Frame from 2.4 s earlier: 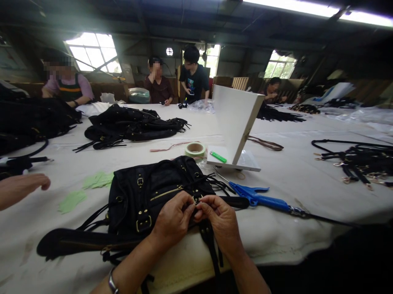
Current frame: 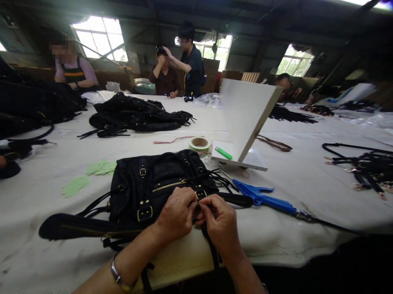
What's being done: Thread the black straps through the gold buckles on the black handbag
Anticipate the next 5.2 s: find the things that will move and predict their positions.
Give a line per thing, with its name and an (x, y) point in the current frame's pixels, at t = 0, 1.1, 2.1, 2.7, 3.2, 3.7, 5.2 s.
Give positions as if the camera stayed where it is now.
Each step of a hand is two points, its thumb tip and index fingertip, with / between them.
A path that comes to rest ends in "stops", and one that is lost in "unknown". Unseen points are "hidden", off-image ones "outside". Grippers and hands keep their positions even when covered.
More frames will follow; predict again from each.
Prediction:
left hand: (193, 201)/(194, 208) (193, 202)/(193, 209) (194, 200)/(194, 207) (194, 202)/(194, 210) (195, 201)/(194, 209) (195, 203)/(194, 209) (167, 199)/(169, 203)
right hand: (202, 203)/(200, 208) (199, 202)/(199, 208) (199, 201)/(199, 203) (197, 203)/(198, 206) (199, 202)/(199, 204) (197, 203)/(199, 207) (182, 204)/(179, 194)

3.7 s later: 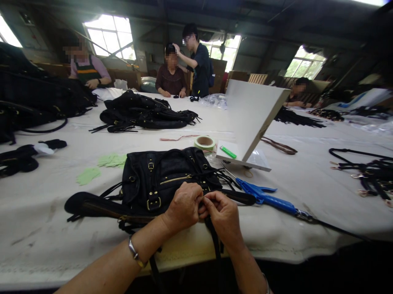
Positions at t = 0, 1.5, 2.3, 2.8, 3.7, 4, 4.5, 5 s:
black handbag with gold buckles: (167, 181) (169, 182) (165, 186) (162, 187) (167, 186) (167, 186) (167, 187) (173, 188)
left hand: (199, 197)/(199, 203) (175, 191)/(176, 194) (100, 222)/(109, 219) (97, 221)/(99, 229) (100, 218)/(102, 224) (103, 218)/(103, 224) unknown
right hand: (202, 197)/(203, 201) (187, 198)/(184, 189) (131, 234)/(132, 240) (118, 235)/(121, 244) (179, 227)/(182, 239) (183, 228)/(185, 238) (197, 224)/(201, 241) (241, 199)/(238, 193)

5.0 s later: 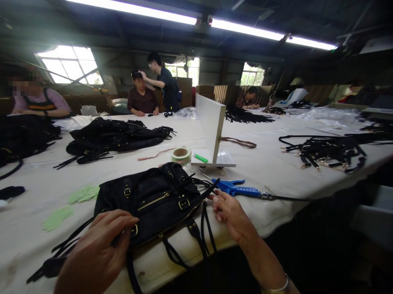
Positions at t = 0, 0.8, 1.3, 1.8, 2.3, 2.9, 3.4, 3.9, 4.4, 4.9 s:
left hand: (131, 228)/(136, 222) (209, 193)/(205, 193) (207, 194)/(207, 192) (210, 193)/(207, 191) (209, 192)/(207, 191) (207, 200)/(204, 195) (209, 198)/(206, 193) stops
right hand: (212, 195)/(212, 191) (204, 204)/(207, 199) (207, 203)/(204, 199) (207, 204)/(212, 211) (199, 211)/(204, 218) (202, 209)/(205, 215) (202, 207)/(204, 213) (202, 209)/(206, 217) (202, 208)/(207, 217) (177, 235)/(180, 244)

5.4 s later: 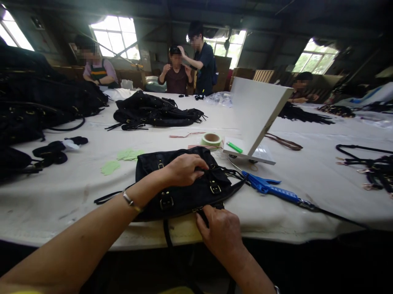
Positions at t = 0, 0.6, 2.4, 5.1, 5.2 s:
black handbag with gold buckles: (182, 181) (182, 180) (183, 169) (205, 189) (201, 179)
left hand: (204, 174)/(210, 170) (192, 196)/(202, 185) (145, 182)/(142, 184) (158, 210)/(164, 206) (160, 211)/(164, 209)

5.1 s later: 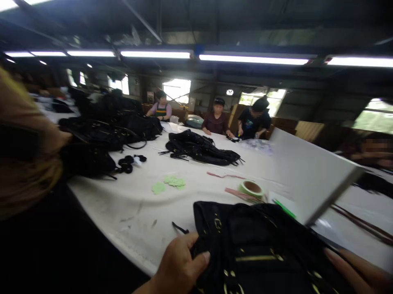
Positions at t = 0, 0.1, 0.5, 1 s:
black handbag with gold buckles: (261, 253) (256, 238) (212, 196) (120, 101)
left hand: (209, 254)/(211, 253) (210, 257)/(210, 255) (198, 196)/(196, 203) (118, 106)/(121, 107)

